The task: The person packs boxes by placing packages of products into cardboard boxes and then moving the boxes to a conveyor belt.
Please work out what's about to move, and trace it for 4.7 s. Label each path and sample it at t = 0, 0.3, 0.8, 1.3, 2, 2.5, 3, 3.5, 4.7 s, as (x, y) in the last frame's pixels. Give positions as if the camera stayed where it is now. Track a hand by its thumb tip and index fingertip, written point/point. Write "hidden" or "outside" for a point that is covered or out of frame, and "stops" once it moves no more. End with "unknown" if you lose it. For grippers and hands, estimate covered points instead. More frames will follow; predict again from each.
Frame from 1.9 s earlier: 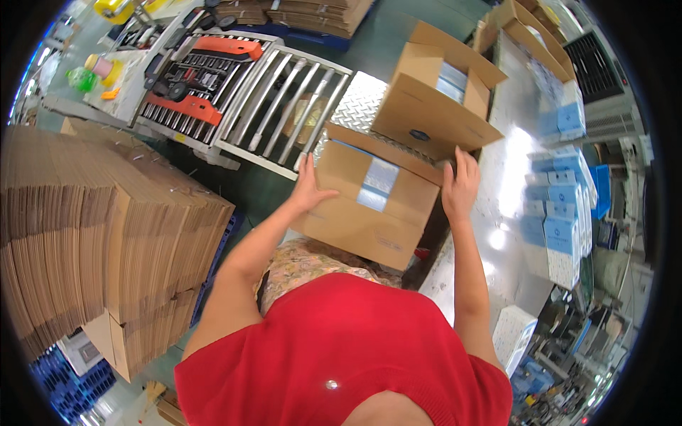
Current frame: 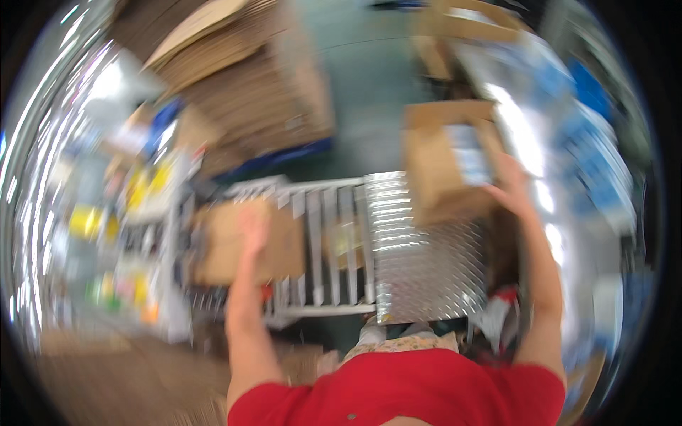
brown cardboard box: (247, 243) (233, 242) (233, 242) (233, 242) hidden hidden hidden hidden hidden
brown cardboard box: (453, 162) (458, 166) (463, 244) (456, 266) (444, 264) (372, 230) (290, 233) (245, 237) (224, 290)
left hand: (269, 222)/(252, 207) (344, 203)/(323, 173) (417, 313)/(426, 262) (425, 297)/(420, 272) (415, 252)/(393, 227) (331, 216)/(315, 200) (284, 225)/(261, 213) (269, 229)/(248, 213) unknown
right hand: (484, 184)/(494, 155) (513, 194)/(517, 187) (479, 307)/(483, 302) (490, 267)/(484, 258) (495, 252)/(503, 236) (427, 223)/(437, 209) (338, 222)/(345, 209) (285, 221)/(293, 212) (475, 235)/(471, 237)

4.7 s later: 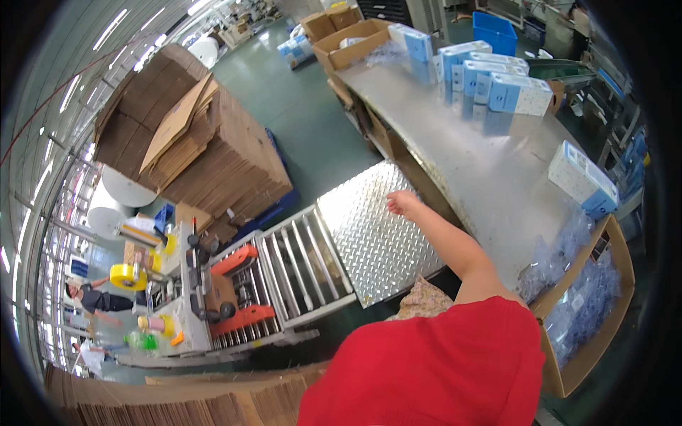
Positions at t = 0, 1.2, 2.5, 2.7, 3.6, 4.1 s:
brown cardboard box: hidden (324, 200) (340, 248) (332, 248) (390, 227) (347, 231)
left hand: (67, 374)/(60, 379) (209, 214)/(214, 225) (329, 287)/(308, 263) (339, 305)/(332, 290) (321, 254)/(321, 255) (269, 283)/(267, 273)
right hand: (386, 196)/(386, 199) (363, 168)/(373, 155) (320, 254)/(297, 243) (324, 262)/(307, 257) (417, 177)/(425, 173) (409, 179)/(404, 186)

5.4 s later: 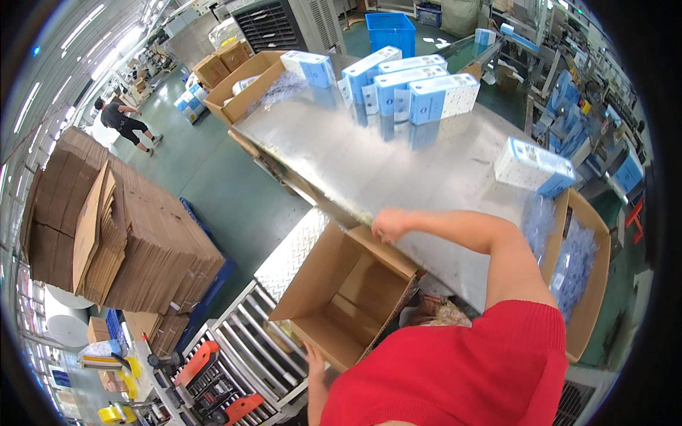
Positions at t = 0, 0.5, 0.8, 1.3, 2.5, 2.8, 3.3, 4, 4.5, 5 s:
brown cardboard box: (346, 296) (342, 315) stops
blue and white tissue pack: (443, 98) (438, 94) (403, 117) (381, 165) (342, 309) (360, 328) (380, 323) hidden hidden hidden
blue and white tissue pack: (411, 86) (411, 86) (411, 86) (405, 89) (323, 182) (301, 335) (352, 317) hidden hidden hidden
blue and white tissue pack: (411, 67) (411, 67) (411, 67) (411, 67) (411, 67) (411, 67) (411, 67) (411, 67) (399, 108) (434, 164)
blue and white tissue pack: hidden hidden hidden hidden hidden hidden (405, 73) (405, 73) (404, 94) (435, 165)
blue and white tissue pack: hidden hidden hidden hidden hidden hidden (416, 59) (414, 61) (403, 73) (408, 137)
left hand: (316, 351)/(303, 345) (281, 337)/(262, 329) (331, 226)/(309, 199) (397, 194)/(387, 168) (351, 323)/(325, 300) (382, 322)/(366, 303) (385, 318)/(380, 309) (396, 211)/(380, 192) (395, 214)/(380, 196) (389, 211)/(374, 200)
right hand: (386, 234)/(378, 230) (441, 107)/(425, 85) (397, 144)/(382, 127) (401, 110)/(387, 78) (364, 182)/(347, 126) (339, 322)/(301, 300) (360, 301)/(347, 296) (394, 70)/(403, 67) (366, 80)/(382, 83) (353, 99)/(347, 88)

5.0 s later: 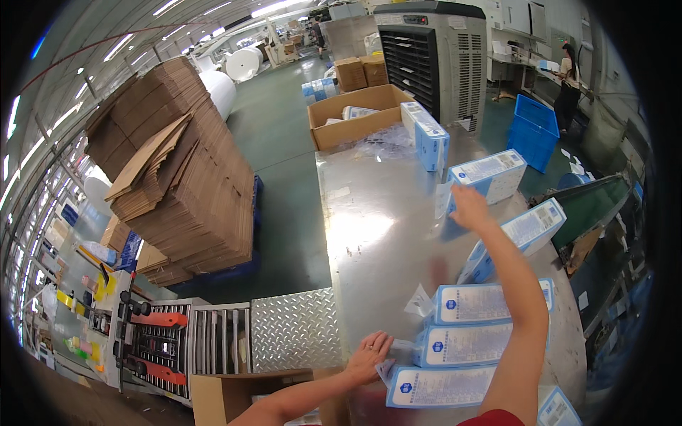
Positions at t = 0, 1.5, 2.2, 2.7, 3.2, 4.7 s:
blue and white tissue pack: (442, 387) (442, 387) (444, 415) (391, 411) (248, 391) (219, 340)
blue and white tissue pack: (517, 239) (491, 257) (480, 210) (537, 307) (534, 325) (516, 257)
blue and white tissue pack: (486, 181) (475, 191) stops
left hand: (393, 360)/(390, 338) (392, 359)/(391, 339) (418, 419)/(434, 393) (394, 411)/(413, 392) (236, 405)/(206, 358) (212, 384)/(181, 344)
right hand: (454, 214)/(455, 196) (499, 271)/(493, 240) (495, 250)/(529, 226) (573, 359)/(569, 321) (543, 380)/(547, 343) (450, 302)/(461, 266)

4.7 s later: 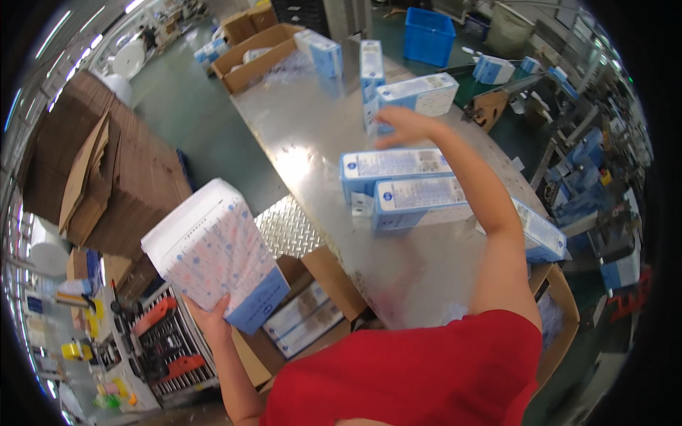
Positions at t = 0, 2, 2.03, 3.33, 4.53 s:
blue and white tissue pack: (215, 256) (332, 328) (331, 327) (306, 337) (306, 337)
blue and white tissue pack: (424, 202) (301, 244) (298, 253) (292, 290) (298, 288)
left hand: (227, 299)/(186, 282) (323, 318)/(305, 293) (323, 318)/(304, 292) (284, 318)/(279, 307) (287, 280)/(288, 273)
right hand: (379, 142)/(377, 118) (302, 284)/(296, 257) (296, 299)/(286, 269) (407, 264)/(408, 263) (416, 182)/(412, 148)

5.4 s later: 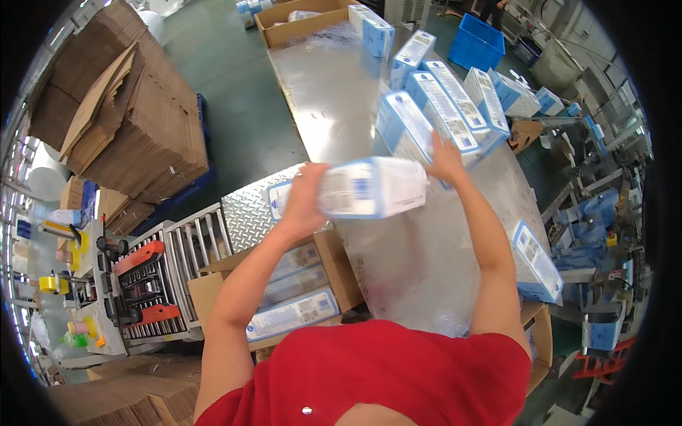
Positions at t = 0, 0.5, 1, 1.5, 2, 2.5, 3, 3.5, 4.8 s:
brown cardboard box: (279, 293) (279, 293) (279, 293) (279, 293) (267, 283) (276, 267) (259, 273) (261, 280) (149, 273)
blue and white tissue pack: (352, 189) (210, 317) (264, 310) (246, 321) (219, 311) (219, 311) (219, 311) hidden hidden
blue and white tissue pack: (410, 130) (402, 178) (376, 189) (196, 307) (246, 268) (215, 279) (215, 279) hidden hidden
left hand: (333, 204)/(330, 170) (237, 266)/(223, 230) (305, 293)/(298, 265) (263, 312)/(249, 282) (214, 317)/(211, 311) (261, 319)/(238, 283) (256, 318)/(261, 309) (233, 288)/(207, 280) (162, 260)/(147, 252)
right hand: (424, 173)/(437, 132) (410, 171)/(433, 139) (422, 174)/(399, 152) (294, 274)/(252, 264) (275, 257)/(245, 250) (327, 238)/(343, 229) (278, 276)/(276, 261) (292, 260)/(290, 253) (164, 251)/(166, 237)

